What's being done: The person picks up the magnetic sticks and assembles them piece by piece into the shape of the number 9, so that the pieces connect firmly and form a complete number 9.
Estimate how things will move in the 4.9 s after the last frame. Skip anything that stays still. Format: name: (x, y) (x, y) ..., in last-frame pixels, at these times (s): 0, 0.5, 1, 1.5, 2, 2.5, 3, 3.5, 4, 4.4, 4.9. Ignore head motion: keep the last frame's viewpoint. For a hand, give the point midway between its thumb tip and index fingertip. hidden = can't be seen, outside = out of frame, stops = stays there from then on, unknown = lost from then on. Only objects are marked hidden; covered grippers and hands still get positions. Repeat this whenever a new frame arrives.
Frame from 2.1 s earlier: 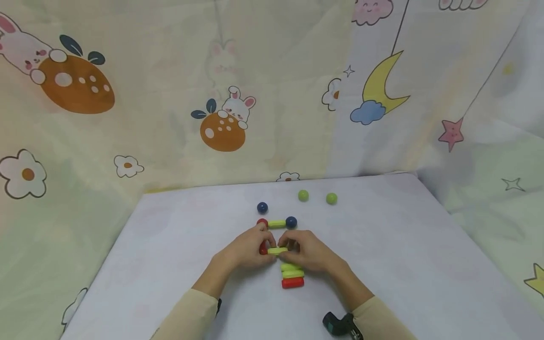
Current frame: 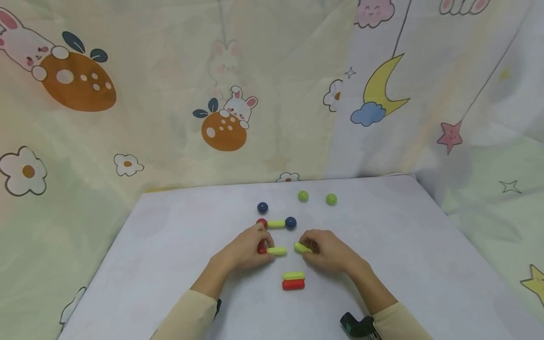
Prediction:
yellow magnetic stick: (303, 248) (299, 238) (296, 236) (293, 236) stops
left hand: (275, 255) (276, 254) (278, 229) (277, 226) (280, 226) (279, 226) (280, 225) (278, 224) (278, 232) (280, 245) (279, 254)
right hand: (303, 253) (301, 242) (299, 240) (296, 238) (296, 238) (296, 236) (296, 236) (298, 240) (299, 237) (297, 221) (281, 208)

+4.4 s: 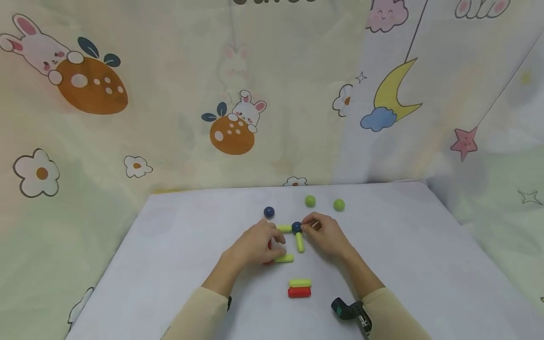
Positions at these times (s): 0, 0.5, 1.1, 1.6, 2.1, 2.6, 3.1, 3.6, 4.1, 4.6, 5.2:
blue magnetic ball: (269, 212) (269, 212) (269, 212) (273, 213) (279, 212) (300, 227) (302, 245) (299, 255) stops
left hand: (286, 251) (285, 260) (284, 262) (284, 263) (284, 262) stops
right hand: (304, 227) (288, 213) (271, 212) (269, 216) (278, 214) (299, 230) (302, 250) (299, 259) (299, 252) (300, 243) (299, 240)

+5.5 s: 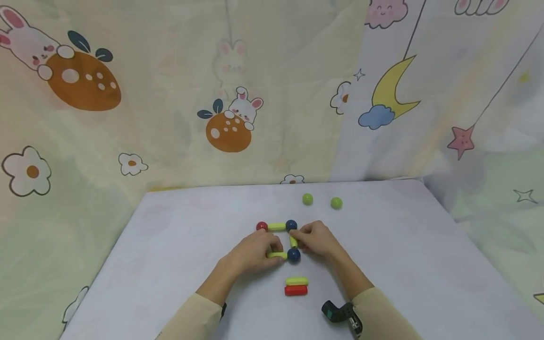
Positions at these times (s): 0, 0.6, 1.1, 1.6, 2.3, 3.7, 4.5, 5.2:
yellow magnetic stick: (297, 281) (297, 281) (297, 281) (297, 281) (297, 281) (299, 278) (303, 263) (300, 263)
left hand: (285, 259) (284, 253) (271, 249) (272, 245) stops
right hand: (296, 240) (296, 241) (295, 238) (298, 237) (301, 242) (298, 282) (304, 269) (301, 267)

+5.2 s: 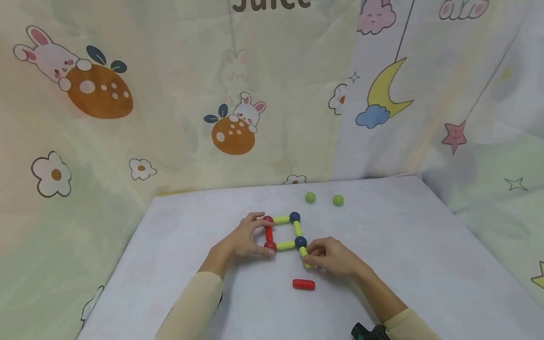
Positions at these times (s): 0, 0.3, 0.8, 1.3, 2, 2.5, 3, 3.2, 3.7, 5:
yellow magnetic stick: (286, 246) (286, 246) (283, 245) (280, 241) (276, 234) stops
yellow magnetic stick: (298, 229) (298, 229) (295, 228) (292, 224) (288, 218) stops
yellow magnetic stick: (305, 257) (305, 256) (303, 256) (298, 253) (292, 247) stops
blue magnetic ball: (301, 243) (301, 243) (298, 241) (294, 237) (290, 232) stops
green magnetic ball: (310, 197) (310, 197) (310, 197) (310, 197) (310, 197) (310, 197) (310, 198) (309, 200) (311, 207) (312, 239)
red magnetic stick: (269, 233) (269, 233) (266, 233) (264, 229) (261, 222) stops
yellow magnetic stick: (281, 219) (281, 219) (279, 218) (276, 216) (274, 210) stops
blue magnetic ball: (295, 217) (295, 217) (292, 216) (289, 213) (286, 208) stops
red magnetic ball: (268, 221) (268, 221) (266, 220) (263, 217) (261, 211) stops
red magnetic ball: (270, 246) (270, 246) (268, 246) (265, 242) (261, 236) (261, 236) (261, 236) (261, 236) (261, 236) hidden
left hand: (276, 241) (275, 241) (274, 240) (270, 236) (268, 232) (267, 231) (267, 230) (266, 230) (265, 224) (292, 243)
right hand: (306, 261) (305, 258) (304, 259) (299, 256) (309, 221) (310, 202) (309, 204) (309, 205) (310, 209) (313, 243)

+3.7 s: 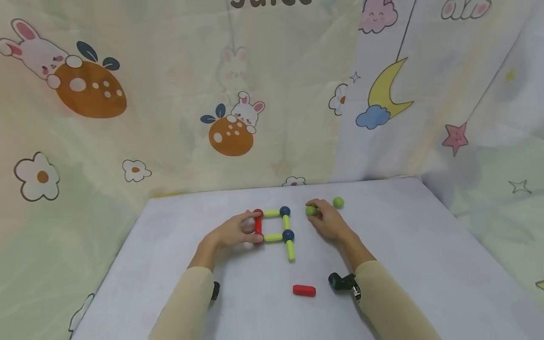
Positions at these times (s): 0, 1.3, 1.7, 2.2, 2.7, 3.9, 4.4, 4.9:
green magnetic ball: (311, 210) (313, 243) (309, 253) (302, 263) (296, 263) (299, 268) stops
left hand: (263, 227) (292, 247) (293, 253) (292, 252) (291, 251) (295, 236) (300, 225) (323, 207)
right hand: (310, 212) (313, 246) (308, 257) (304, 269) (298, 271) (303, 272) (296, 271) (301, 272)

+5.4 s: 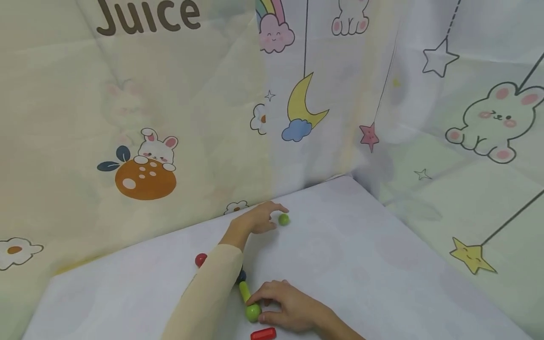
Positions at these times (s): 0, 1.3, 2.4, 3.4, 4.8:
green magnetic ball: (284, 219) (239, 237) (187, 329) (187, 335) (187, 335)
left hand: (282, 219) (246, 235) (193, 329) (217, 331) outside
right hand: (254, 314) (251, 313) (248, 312) (248, 301) (246, 303)

